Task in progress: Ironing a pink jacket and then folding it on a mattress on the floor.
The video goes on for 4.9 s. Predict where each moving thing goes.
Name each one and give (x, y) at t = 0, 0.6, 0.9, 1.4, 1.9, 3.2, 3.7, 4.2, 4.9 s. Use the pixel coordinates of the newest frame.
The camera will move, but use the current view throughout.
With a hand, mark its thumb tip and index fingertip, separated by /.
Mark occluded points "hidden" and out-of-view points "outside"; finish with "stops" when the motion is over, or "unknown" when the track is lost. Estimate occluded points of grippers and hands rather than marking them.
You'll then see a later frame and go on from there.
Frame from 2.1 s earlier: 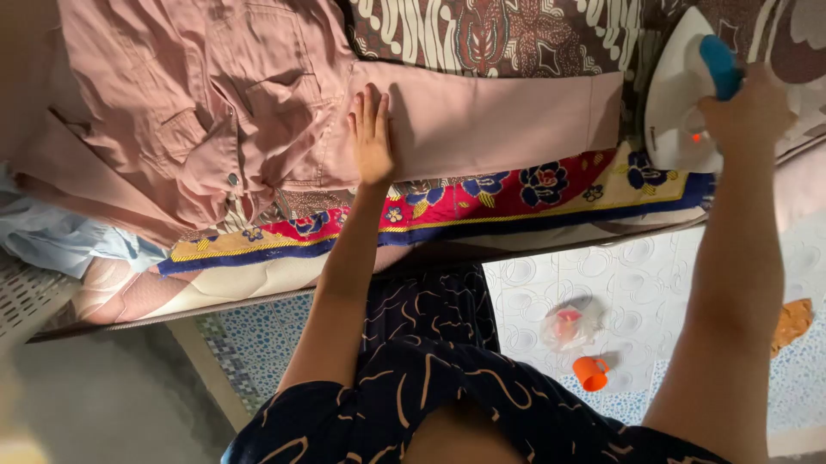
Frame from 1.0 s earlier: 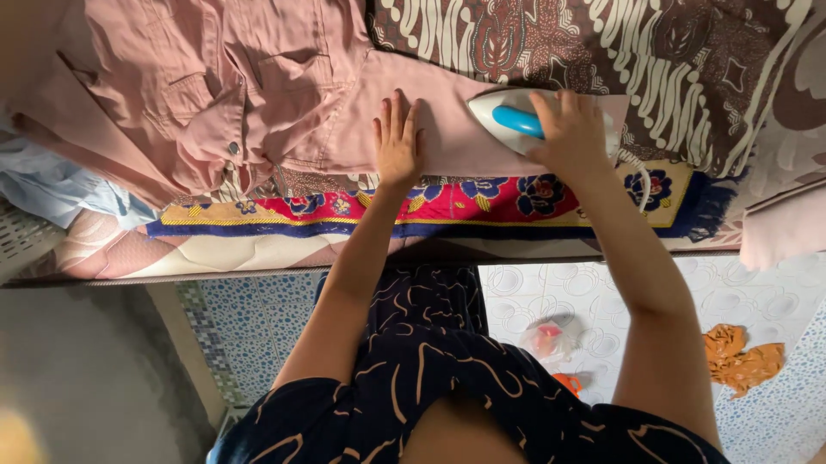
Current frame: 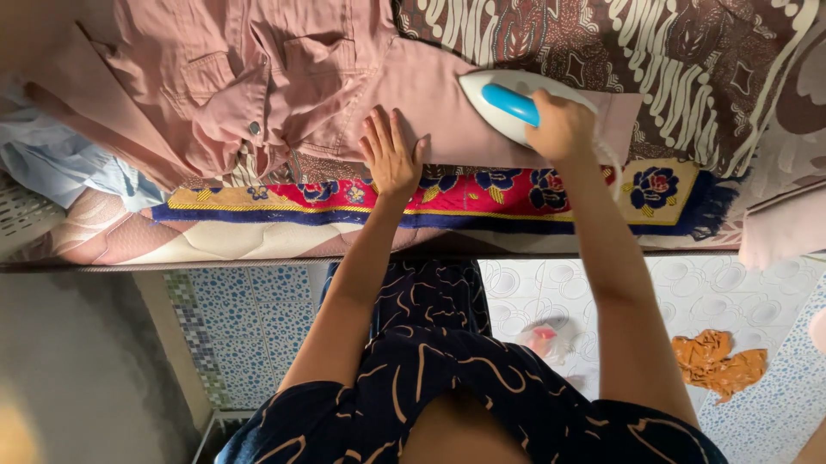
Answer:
white and blue iron: (523, 111) (553, 111) (482, 121) (389, 165) (280, 190) (294, 187) (397, 182) (406, 175) (465, 169)
left hand: (425, 138)/(390, 109) (422, 144)/(387, 112) (422, 148)/(391, 115) (414, 174)/(390, 139) (408, 177)/(395, 142) (362, 157)/(350, 139) (399, 151)/(371, 124) (412, 164)/(368, 126) (408, 167)/(357, 133)
right hand: (534, 114)/(536, 101) (552, 122)/(555, 113) (518, 109)/(517, 96) (490, 118)/(491, 104) (458, 136)/(440, 68) (426, 135)/(422, 116) (541, 148)/(573, 128) (532, 145)/(555, 139) (579, 134)/(604, 133)

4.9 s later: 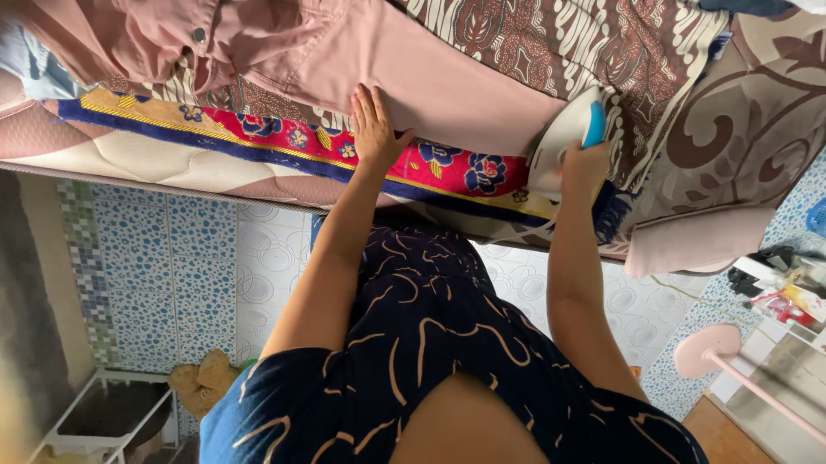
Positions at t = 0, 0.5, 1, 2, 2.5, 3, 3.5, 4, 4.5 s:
white and blue iron: (570, 142) (707, 56) (684, 73) (733, 92) stops
pink jacket: (284, 36) (284, 36) (284, 36) (307, 45) (312, 47) (389, 13) (420, 36) (427, 40) (407, 42)
left hand: (415, 134)/(371, 84) (379, 125)/(346, 86) (343, 89)/(310, 91) (314, 79)/(319, 80) (210, 53)/(213, 56) unknown
right hand: (581, 139)/(601, 143) (695, 84)/(729, 54) (636, 85)/(658, 79) (569, 149)/(569, 138) (646, 127)/(659, 115) (587, 163)/(579, 156) (589, 173)/(612, 162) (558, 175)/(574, 172) (569, 195)/(572, 195)

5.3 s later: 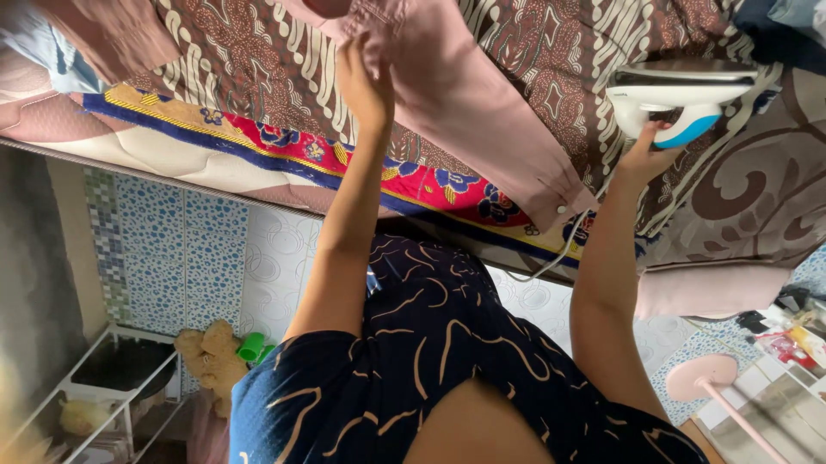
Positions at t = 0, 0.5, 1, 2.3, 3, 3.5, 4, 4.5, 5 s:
white and blue iron: (675, 103) (562, 68) (491, 5) outside (532, 32) (555, 69) (547, 94) (503, 122) (516, 118)
pink jacket: (387, 32) outside outside outside outside stops
right hand: (654, 119)/(684, 112) (523, 133)/(542, 135) (454, 52)/(473, 59) (447, 23)/(465, 34) (473, 75)/(492, 86) (485, 105)/(501, 117) (480, 122)/(495, 127) (458, 150)/(468, 131) (460, 148)/(474, 136)

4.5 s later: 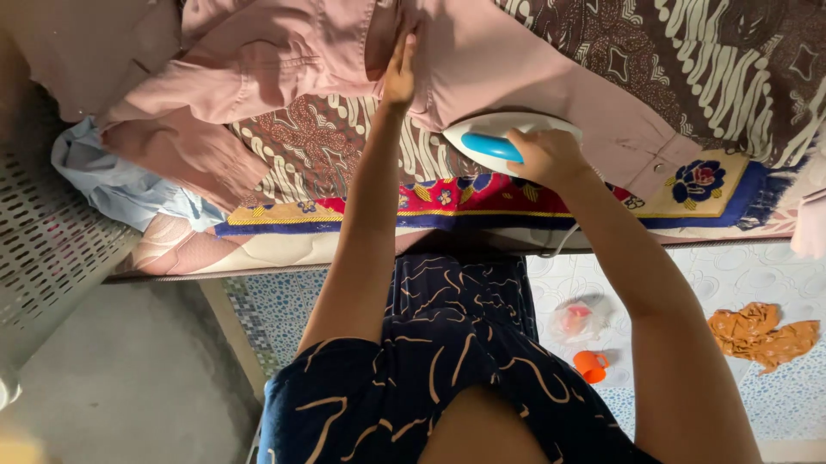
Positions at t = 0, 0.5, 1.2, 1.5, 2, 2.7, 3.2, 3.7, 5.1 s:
white and blue iron: (508, 143) (518, 137) (533, 112) (528, 73) (564, 97) (595, 67) (632, 121) (626, 143) (615, 29)
left hand: (411, 36)/(410, 15) (404, 22)/outside (423, 37)/(416, 7) (415, 33)/(414, 7) (444, 39)/(428, 9) (463, 51)/(445, 9) (462, 47)/(449, 6) (459, 51)/(445, 12) (445, 49)/(432, 11)
right hand: (511, 158)/(515, 137) (514, 155)/(524, 139) (531, 123)/(549, 124) (523, 86)/(546, 82) (563, 101)/(585, 100) (610, 47)/(629, 62) (641, 118)/(661, 133) (633, 145)/(643, 163) (625, 14)/(657, 18)

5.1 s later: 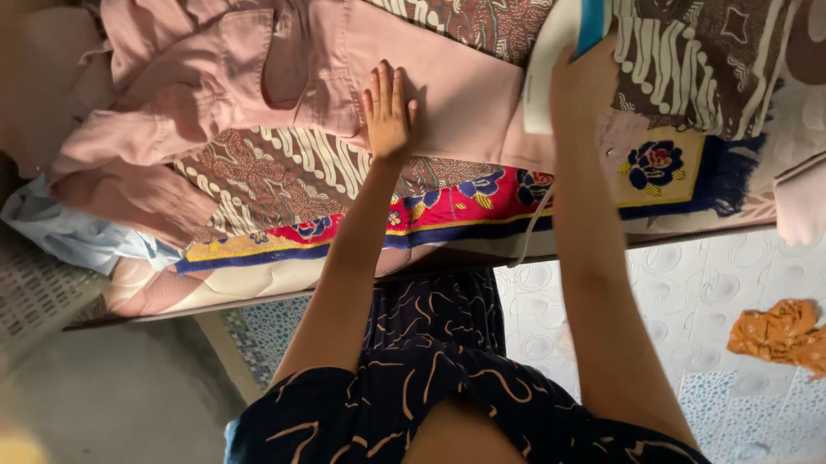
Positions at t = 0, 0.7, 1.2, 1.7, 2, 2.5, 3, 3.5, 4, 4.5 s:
white and blue iron: (565, 54) outside outside outside outside outside stops
pink jacket: (258, 80) (258, 80) (258, 80) (258, 80) (258, 80) (258, 80) (258, 80) (211, 66) (337, 114) (393, 36)
left hand: (414, 96)/(396, 65) (420, 127)/(407, 102) (425, 136)/(418, 115) (405, 145)/(400, 132) (396, 150)/(390, 135) (389, 146)/(378, 133) (239, 97)/(210, 67) (155, 115)/(135, 110) (320, 207)/(306, 206) (293, 138)/(314, 138)
right hand: (573, 38)/(604, 37) outside outside outside outside (644, 15)/(674, 8) (399, 3)/outside outside (455, 12)/outside outside

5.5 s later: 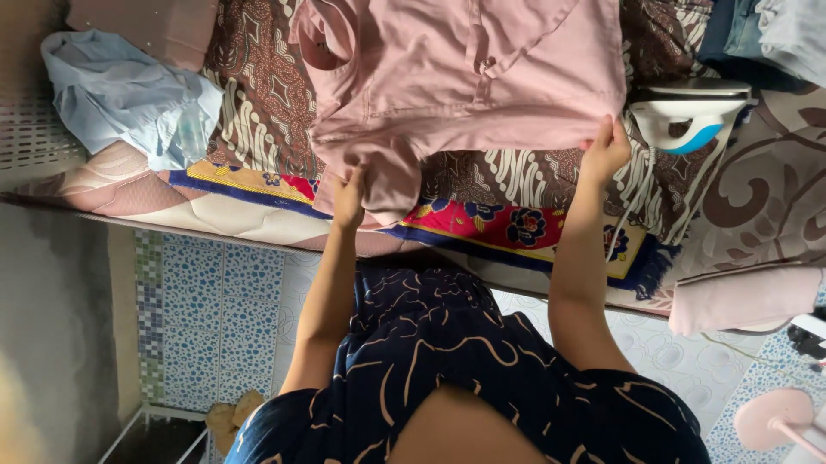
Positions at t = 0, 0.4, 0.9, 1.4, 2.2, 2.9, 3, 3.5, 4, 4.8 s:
pink jacket: (465, 71) (439, 84) (431, 111) (425, 114) (482, 88) (452, 113) (441, 121) (422, 131) (421, 124) (415, 125)
left hand: (364, 162)/(368, 164) (340, 150)/(345, 146) (291, 179)/(289, 178) (491, 83)/(490, 68) outside (509, 190)/(513, 157) (490, 195)/(488, 164) (444, 164)/(437, 156) (443, 160)/(444, 152) (440, 151)/(443, 139)
right hand: (605, 113)/(604, 109) (554, 154)/(562, 150) (553, 189)/(554, 190) (544, 175)/(548, 175) outside (549, 209)/(563, 218) (526, 226)/(547, 234) (515, 228)/(535, 222) (452, 152)/(436, 144) (445, 138)/(446, 131)

